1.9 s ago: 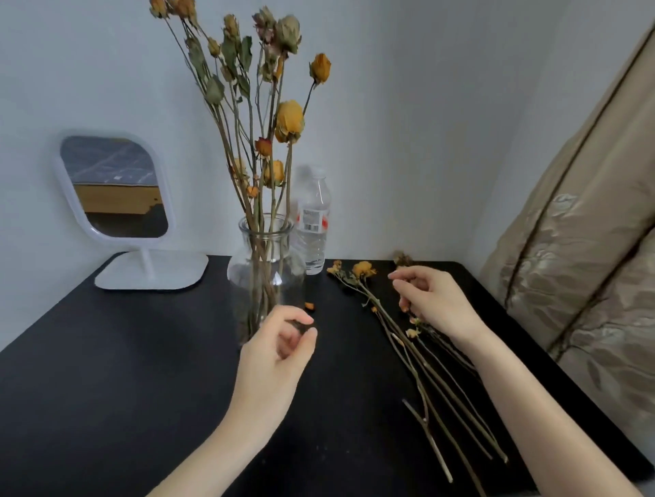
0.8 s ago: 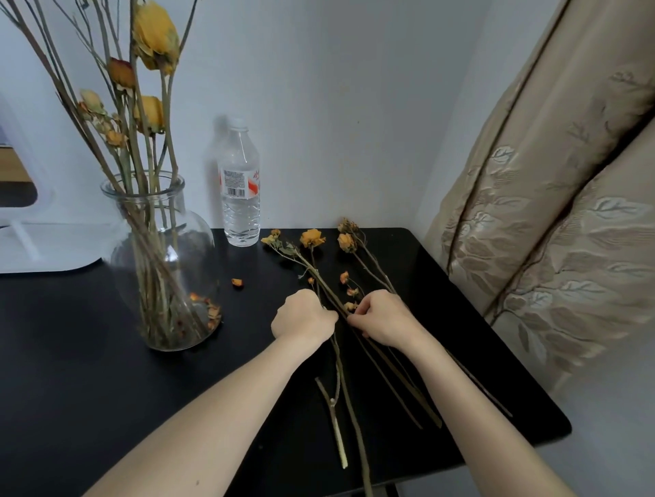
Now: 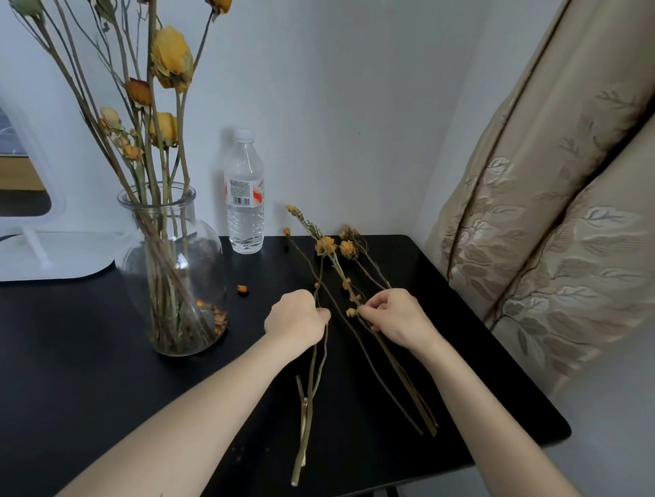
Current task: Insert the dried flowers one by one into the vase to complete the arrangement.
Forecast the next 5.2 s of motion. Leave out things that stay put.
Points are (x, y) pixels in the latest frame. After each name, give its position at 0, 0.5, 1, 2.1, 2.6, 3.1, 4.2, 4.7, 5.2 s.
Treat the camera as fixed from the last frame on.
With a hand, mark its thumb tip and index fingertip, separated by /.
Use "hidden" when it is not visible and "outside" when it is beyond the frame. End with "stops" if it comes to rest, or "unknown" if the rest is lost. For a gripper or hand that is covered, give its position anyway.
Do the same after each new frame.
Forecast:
large yellow dried rose on a long stem: (314, 354) (322, 344) (314, 346) (284, 360) (275, 357) (267, 363) (192, 138) outside outside
leafy dried stem with small yellow buds: (363, 307) (354, 301) (351, 301) (349, 302) (332, 316) (341, 316) (333, 137) (277, 101) (267, 109)
left hand: (319, 306)/(309, 317) (319, 290)/(310, 306) (321, 285)/(311, 298) (292, 300)/(281, 312) (296, 283)/(291, 298) (288, 300)/(281, 313) (212, 155)/(216, 178) outside (79, 4)/(111, 37)
right hand: (354, 307)/(358, 314) (349, 301)/(351, 308) (348, 299)/(348, 306) (346, 301)/(345, 311) (326, 311)/(329, 320) (337, 312)/(338, 322) (336, 157)/(335, 179) (287, 131)/(280, 148) (277, 140)/(276, 158)

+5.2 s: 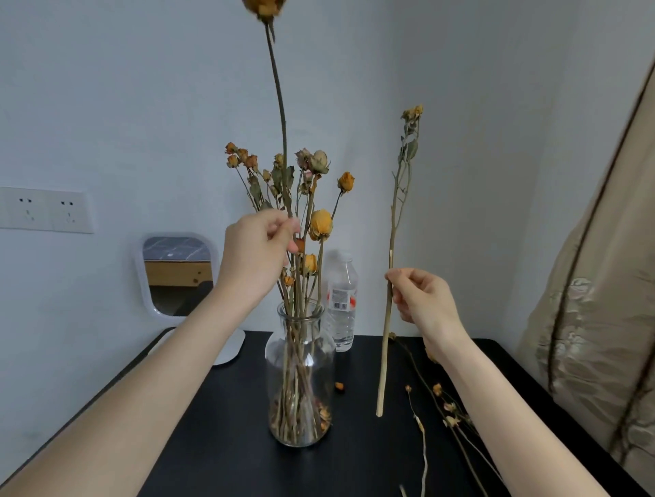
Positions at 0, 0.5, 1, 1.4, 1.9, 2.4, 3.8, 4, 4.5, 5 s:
large yellow dried rose on a long stem: (286, 184) (306, 263) (309, 273) (312, 267) stops
leafy dried stem with small yellow buds: (391, 261) (383, 272) (377, 272) (380, 247) (380, 173) (333, 201) (302, 253) (299, 266) (300, 269) (307, 271)
left hand: (293, 214)/(302, 226) (311, 280)/(309, 303) (312, 293)/(310, 306) (318, 322)/(279, 297) (327, 332)/(307, 317) (325, 333)/(309, 319) (324, 333)/(307, 323) (324, 333)/(306, 322) (323, 333)/(308, 321) (321, 339)/(309, 319)
right hand: (388, 272)/(390, 287) (380, 281)/(378, 294) (375, 284)/(375, 298) (376, 263)/(373, 274) (370, 186)/(363, 193) (329, 224)/(324, 230) (295, 291)/(302, 296) (296, 279)/(300, 286) (302, 284)/(309, 293) (338, 296)/(339, 312)

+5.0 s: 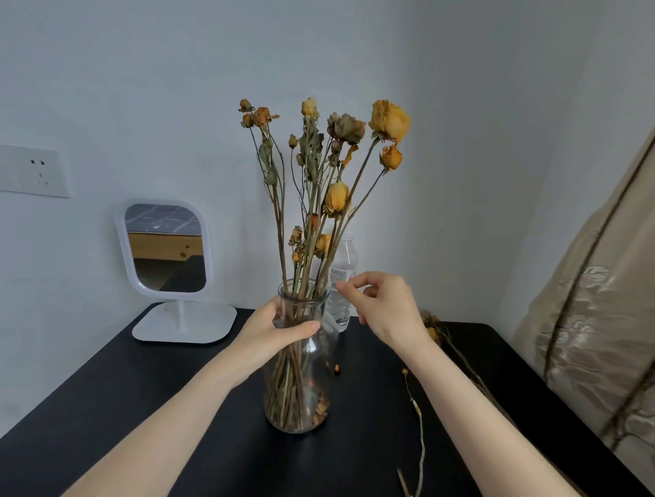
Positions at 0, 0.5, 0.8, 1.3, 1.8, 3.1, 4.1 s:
short forked stem with a tiny orange bud: (423, 451) (423, 451) (423, 451) (421, 474) (408, 467) (253, 175) (294, 296)
long thin bare stem with one small bud: (451, 406) (451, 406) (451, 406) (451, 406) (501, 422) (398, 224) (384, 231)
left hand: (322, 321)/(308, 299) (296, 331)/(260, 300) (365, 443)/(371, 435) (430, 433)/(411, 428) (412, 417)/(401, 433) (252, 172)/(260, 179) (292, 276)/(292, 277)
right hand: (341, 276)/(342, 293) (356, 309)/(360, 325) (427, 366)/(423, 372) (453, 440)/(468, 444) (455, 428)/(460, 441) (384, 261)/(380, 269) (376, 269)/(372, 278)

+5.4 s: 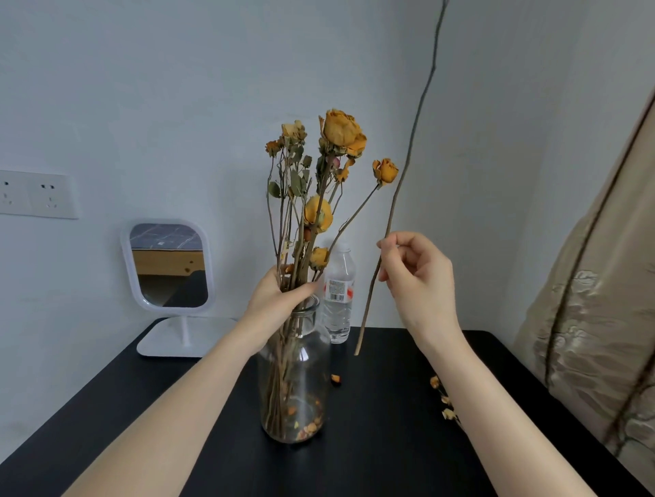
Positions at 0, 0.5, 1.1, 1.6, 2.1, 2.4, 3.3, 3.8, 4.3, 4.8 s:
long thin bare stem with one small bud: (407, 164) (421, 145) (393, 166) (351, 186) (342, 186) (342, 210) (317, 263) hidden hidden hidden
short thin stem with a pale bud: outside outside outside outside outside outside outside outside outside (506, 485)
left hand: (318, 281)/(308, 270) (321, 294)/(314, 277) (323, 334)/(305, 293) (322, 332)/(306, 299) (322, 333)/(307, 298) (323, 334)/(305, 298) (323, 332)/(306, 295) (305, 362)/(268, 331) (448, 436)/(447, 447) (489, 434)/(479, 440)
right hand: (385, 240)/(375, 249) (380, 217)/(371, 225) (353, 221)/(347, 229) (321, 252)/(318, 256) (299, 288)/(302, 293) (304, 244)/(300, 268) (314, 252)/(309, 264) (371, 313)/(366, 320) (510, 406)/(508, 405) (496, 415)/(506, 419)

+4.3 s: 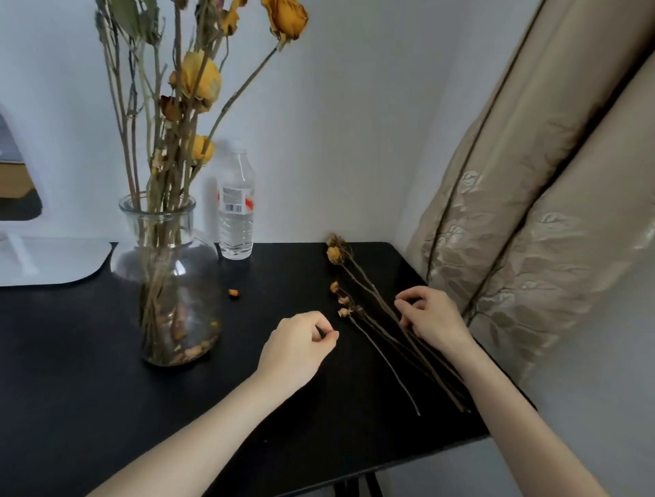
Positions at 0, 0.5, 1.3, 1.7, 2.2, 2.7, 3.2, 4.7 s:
short thin stem with a pale bud: (383, 357) (385, 360) (333, 358) (317, 352) (292, 300) (143, 212) (48, 54) (162, 205)
long stem with a pale bud cluster and leaves: (394, 316) (392, 318) (398, 302) (389, 296) (370, 251) (313, 118) (276, 91) (295, 22)
left hand: (337, 329)/(335, 338) (376, 324)/(367, 329) (347, 322)/(339, 330) (331, 316)/(326, 320) (306, 285)/(303, 295) (139, 171)/(149, 179) outside (214, 181)/(163, 151)
right hand: (394, 298)/(393, 298) (383, 308)/(391, 310) (391, 290)/(396, 300) (383, 283)/(385, 289) (369, 244)/(364, 251) (307, 162)/(298, 178) (268, 147)/(258, 157) (281, 117)/(269, 125)

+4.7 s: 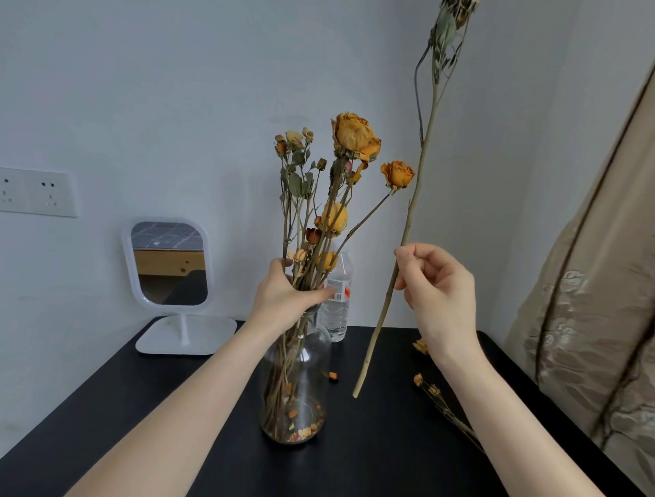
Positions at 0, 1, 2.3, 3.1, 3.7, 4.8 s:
long stem with a pale bud cluster and leaves: (416, 195) (397, 135) (334, 231) (324, 266) (323, 271) hidden
left hand: (336, 285)/(298, 261) (318, 281)/(313, 273) (314, 282)/(314, 276) (316, 282)/(314, 275) (320, 280)/(306, 268) (470, 417)/(454, 438)
right hand: (399, 248)/(391, 255) (375, 182)/(366, 189) (329, 223)/(332, 234) (319, 254)/(324, 265) (320, 264)/(323, 273) (496, 417)/(503, 412)

